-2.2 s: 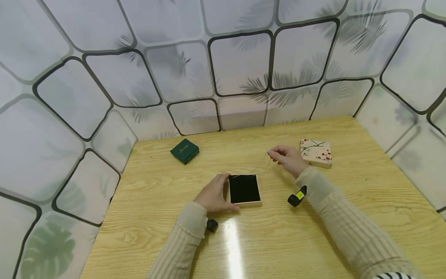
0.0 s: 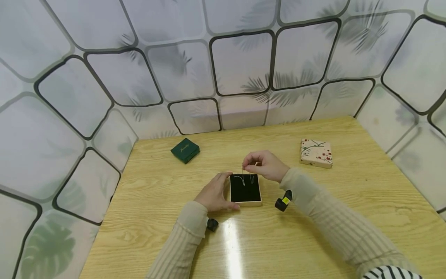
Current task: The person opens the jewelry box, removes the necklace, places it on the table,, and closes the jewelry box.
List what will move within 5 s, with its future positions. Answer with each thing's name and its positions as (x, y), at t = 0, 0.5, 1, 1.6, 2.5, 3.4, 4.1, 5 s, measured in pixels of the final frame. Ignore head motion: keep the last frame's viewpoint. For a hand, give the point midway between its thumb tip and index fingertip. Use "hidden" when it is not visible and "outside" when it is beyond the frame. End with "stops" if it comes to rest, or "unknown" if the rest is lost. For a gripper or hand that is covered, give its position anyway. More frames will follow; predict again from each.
right hand: (244, 168) (238, 173) (236, 177) (236, 176) (235, 173) (238, 170) (244, 167) (251, 158)

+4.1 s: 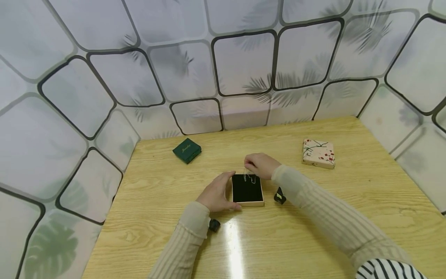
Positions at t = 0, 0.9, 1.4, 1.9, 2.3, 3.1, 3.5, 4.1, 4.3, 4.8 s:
thin chain necklace with pendant: (249, 177) (255, 172) (257, 169) (261, 165) (262, 162) (270, 157) (273, 156) (276, 154) (294, 146) (281, 153)
right hand: (245, 167) (253, 158) (256, 155) (261, 147) (267, 143) (279, 138) (284, 136) (289, 130) stops

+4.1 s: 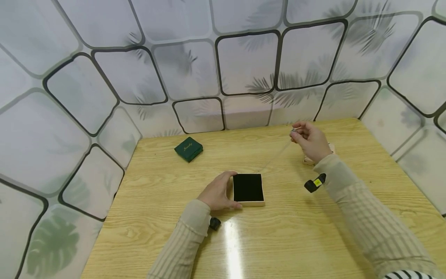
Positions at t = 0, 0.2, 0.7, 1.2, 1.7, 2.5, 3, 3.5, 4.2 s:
thin chain necklace with pendant: (277, 154) (296, 146) (283, 152) (291, 144) (290, 143) (285, 141) (286, 138) (278, 121) (282, 129)
right hand: (291, 130) (294, 129) (292, 131) (291, 129) (291, 122) (290, 119) (289, 118) (285, 105) (286, 116)

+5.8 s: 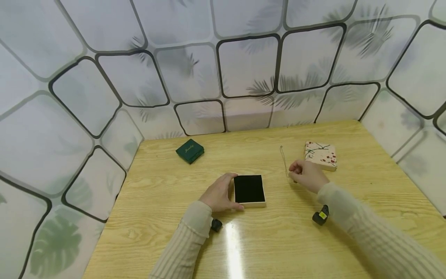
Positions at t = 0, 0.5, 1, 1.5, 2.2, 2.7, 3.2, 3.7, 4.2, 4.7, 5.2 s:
right hand: (289, 173) (289, 184) (290, 187) (292, 178) (264, 176) (255, 186) stops

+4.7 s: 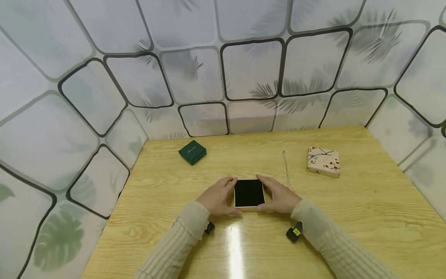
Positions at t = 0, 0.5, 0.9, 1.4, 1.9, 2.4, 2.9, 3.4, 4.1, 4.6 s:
right hand: (256, 190) (255, 192) (255, 192) (257, 190) (257, 190) (257, 190) (258, 190) (272, 174) (306, 157) (322, 155)

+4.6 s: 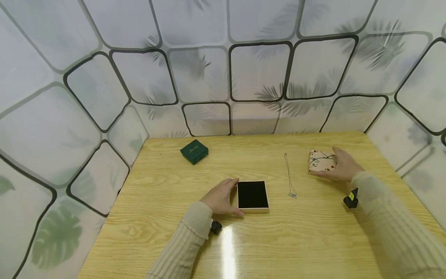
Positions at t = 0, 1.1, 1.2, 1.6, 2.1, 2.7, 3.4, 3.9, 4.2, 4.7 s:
cream floral jewelry box lid: (323, 162) (324, 163) (324, 163) (324, 163) (322, 161) (310, 161) (288, 166) (271, 176) (263, 182) (255, 189)
right hand: (324, 159) (328, 164) (328, 164) (328, 164) (325, 162) (312, 161) (291, 167) (274, 176) (265, 181) (258, 186)

